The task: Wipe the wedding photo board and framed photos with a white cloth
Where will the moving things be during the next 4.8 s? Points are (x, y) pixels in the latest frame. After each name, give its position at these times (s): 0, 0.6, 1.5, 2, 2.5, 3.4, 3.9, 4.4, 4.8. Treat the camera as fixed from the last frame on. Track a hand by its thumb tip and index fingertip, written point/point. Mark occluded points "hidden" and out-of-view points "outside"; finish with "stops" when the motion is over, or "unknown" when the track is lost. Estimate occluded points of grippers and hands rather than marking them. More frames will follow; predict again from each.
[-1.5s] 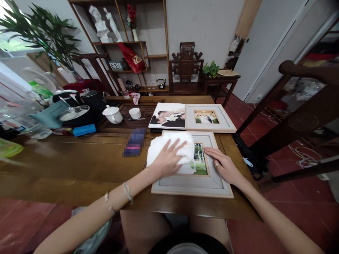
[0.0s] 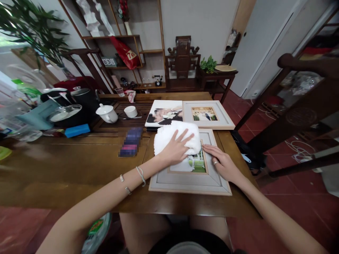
white folded cloth: (177, 140) (184, 165) (190, 131) (183, 134) (165, 153) (171, 153) (171, 160) (171, 145) (170, 149)
left hand: (188, 154)/(188, 150) (200, 178)/(198, 172) (192, 144)/(198, 144) (187, 145)/(191, 148) (169, 168)/(175, 166) (182, 163)/(183, 160) (182, 177)/(184, 171) (188, 157)/(183, 154) (181, 161)/(182, 156)

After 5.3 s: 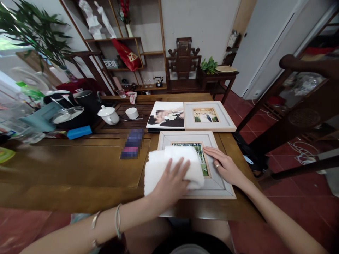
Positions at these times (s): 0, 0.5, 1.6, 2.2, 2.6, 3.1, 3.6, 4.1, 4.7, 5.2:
white folded cloth: (174, 169) (173, 142) (181, 154) (182, 152) (185, 161) (191, 186) (170, 148) (187, 135) (173, 167) (175, 141)
left hand: (189, 187)/(187, 182) (189, 154)/(185, 151) (199, 171)/(196, 167) (198, 165)/(196, 162) (204, 174)/(201, 169) (206, 206)/(208, 199) (174, 157)/(180, 156) (189, 146)/(195, 150) (181, 185)/(188, 182) (183, 155)/(186, 151)

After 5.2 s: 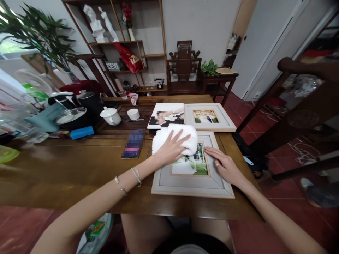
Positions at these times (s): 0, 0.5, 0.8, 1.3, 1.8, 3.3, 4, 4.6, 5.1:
white folded cloth: (175, 141) (176, 181) (172, 147) (171, 170) (172, 150) (169, 166) (172, 146) (174, 177) (179, 147)
left hand: (183, 155)/(186, 151) (190, 199)/(190, 194) (183, 159)/(185, 153) (184, 185)/(187, 179) (178, 160)/(181, 154) (177, 185)/(184, 182) (178, 161)/(183, 156) (185, 199)/(189, 190) (190, 159)/(193, 154)

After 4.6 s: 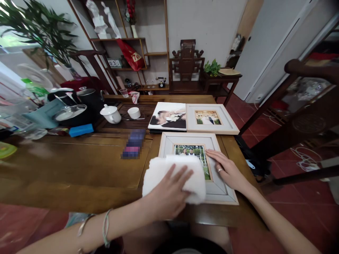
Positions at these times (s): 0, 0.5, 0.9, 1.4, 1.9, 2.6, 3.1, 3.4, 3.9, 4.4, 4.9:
white folded cloth: (174, 180) (180, 149) (185, 200) (183, 146) (203, 201) (190, 141) (173, 139) (167, 145) (173, 158) (173, 145) (175, 172)
left hand: (186, 204)/(189, 195) (191, 161)/(194, 157) (204, 233)/(202, 218) (196, 158)/(196, 154) (225, 234)/(222, 218) (198, 152)/(203, 150) (180, 151)/(185, 152) (167, 158)/(177, 157) (180, 175)/(186, 169) (177, 158)/(183, 156) (182, 193)/(188, 186)

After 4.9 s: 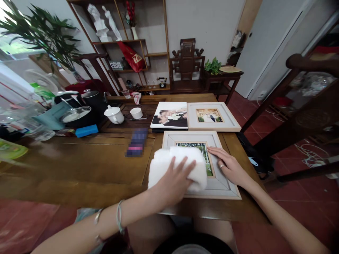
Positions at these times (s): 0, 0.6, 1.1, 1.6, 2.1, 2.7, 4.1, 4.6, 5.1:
white folded cloth: (177, 169) (176, 158) (173, 154) (184, 185) (173, 138) (182, 170) (198, 135) (174, 151) (197, 180)
left hand: (185, 189)/(190, 183) (185, 177)/(191, 170) (183, 167)/(187, 159) (197, 203)/(204, 194) (181, 149)/(186, 141) (191, 188)/(197, 183) (200, 145)/(208, 146) (187, 162)/(188, 159) (215, 200)/(211, 194)

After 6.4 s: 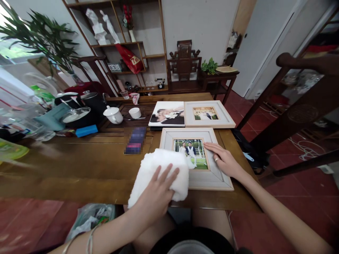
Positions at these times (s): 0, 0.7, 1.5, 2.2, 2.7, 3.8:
white folded cloth: (159, 177) (162, 135) (158, 179) (178, 136) (182, 136) (171, 133)
left hand: (168, 199)/(171, 195) (166, 145)/(171, 143) (168, 198)/(172, 192) (189, 144)/(192, 140) (192, 145)/(194, 145) (180, 144)/(181, 140)

